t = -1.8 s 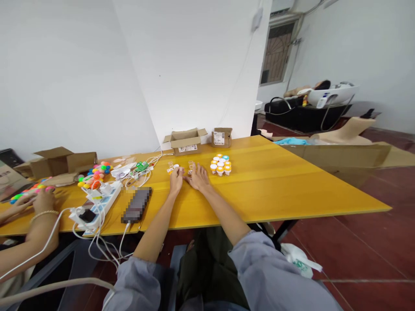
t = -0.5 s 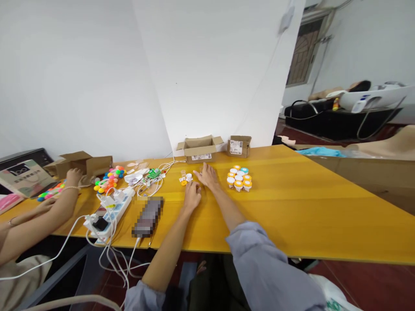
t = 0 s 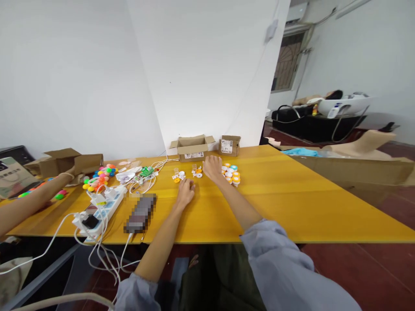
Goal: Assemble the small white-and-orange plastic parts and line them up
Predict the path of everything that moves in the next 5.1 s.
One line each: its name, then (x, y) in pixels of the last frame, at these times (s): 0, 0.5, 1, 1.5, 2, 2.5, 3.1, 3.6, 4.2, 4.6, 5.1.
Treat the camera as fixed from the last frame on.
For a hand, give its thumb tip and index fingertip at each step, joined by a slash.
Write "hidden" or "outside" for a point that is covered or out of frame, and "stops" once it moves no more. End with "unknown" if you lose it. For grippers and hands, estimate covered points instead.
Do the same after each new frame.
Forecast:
white-and-orange plastic toy: (230, 183) (230, 183) (230, 183) (240, 192) (220, 189) (202, 186) stops
left hand: (193, 186)/(194, 185) (197, 188)/(199, 187) (197, 188)/(200, 188) (198, 188)/(201, 188) (202, 186)/(205, 188) (203, 183)/(206, 182) (202, 183)/(201, 181) (203, 183)/(202, 183) (205, 188)/(202, 184) stops
right hand: (203, 164)/(204, 162) (227, 174)/(225, 174) (231, 183)/(231, 178) (238, 191)/(229, 181) (207, 191)/(198, 176) (199, 188)/(199, 170) (198, 188)/(198, 185) (200, 184)/(201, 181) stops

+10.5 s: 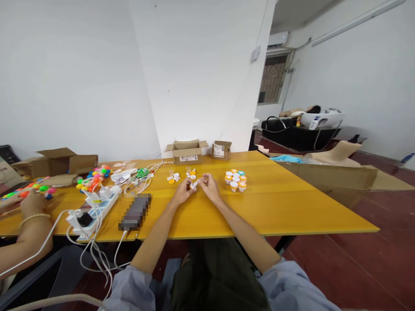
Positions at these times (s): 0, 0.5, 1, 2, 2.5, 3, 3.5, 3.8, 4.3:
right hand: (197, 181)/(199, 177) (203, 185)/(202, 180) (202, 187)/(201, 182) (204, 183)/(205, 176) (195, 184)/(195, 184) (194, 189)/(194, 187) stops

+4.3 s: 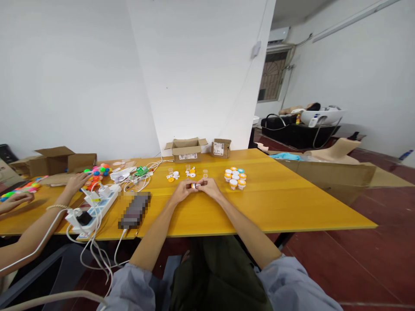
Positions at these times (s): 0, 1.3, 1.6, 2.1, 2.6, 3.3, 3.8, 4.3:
right hand: (194, 188)/(195, 186) (194, 186)/(194, 181) (192, 188)/(192, 180) (192, 186)/(192, 181) (192, 184)/(194, 181) (193, 180)/(195, 188) stops

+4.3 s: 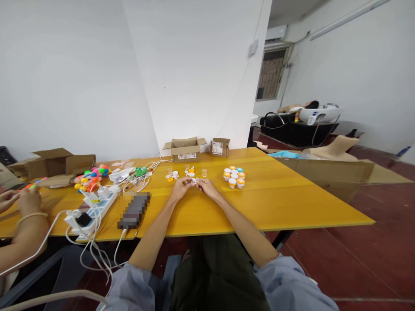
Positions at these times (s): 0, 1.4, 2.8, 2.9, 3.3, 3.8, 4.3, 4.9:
right hand: (193, 178)/(196, 189) (193, 182)/(190, 182) (193, 180)/(196, 188) (193, 180)/(196, 188) (194, 180)/(196, 188) (197, 177)/(197, 186) (199, 183)/(198, 185) (196, 184)/(195, 183)

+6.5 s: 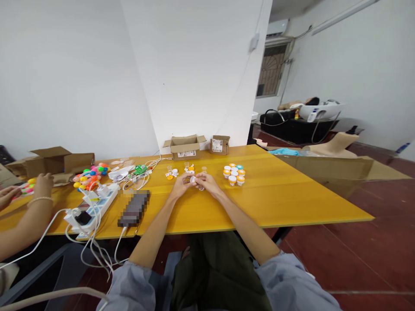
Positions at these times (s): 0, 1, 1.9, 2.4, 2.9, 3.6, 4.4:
left hand: (197, 183)/(195, 176) (194, 179)/(194, 174) (186, 177)/(189, 177) (188, 180)/(190, 180) (190, 181)/(191, 181) (193, 181)/(193, 180) (192, 183)/(192, 185)
right hand: (190, 179)/(195, 179) (191, 181)/(195, 179) (193, 181)/(194, 177) (193, 180)/(194, 178) (193, 181)/(194, 178) (192, 183)/(192, 181) (194, 186)/(192, 187)

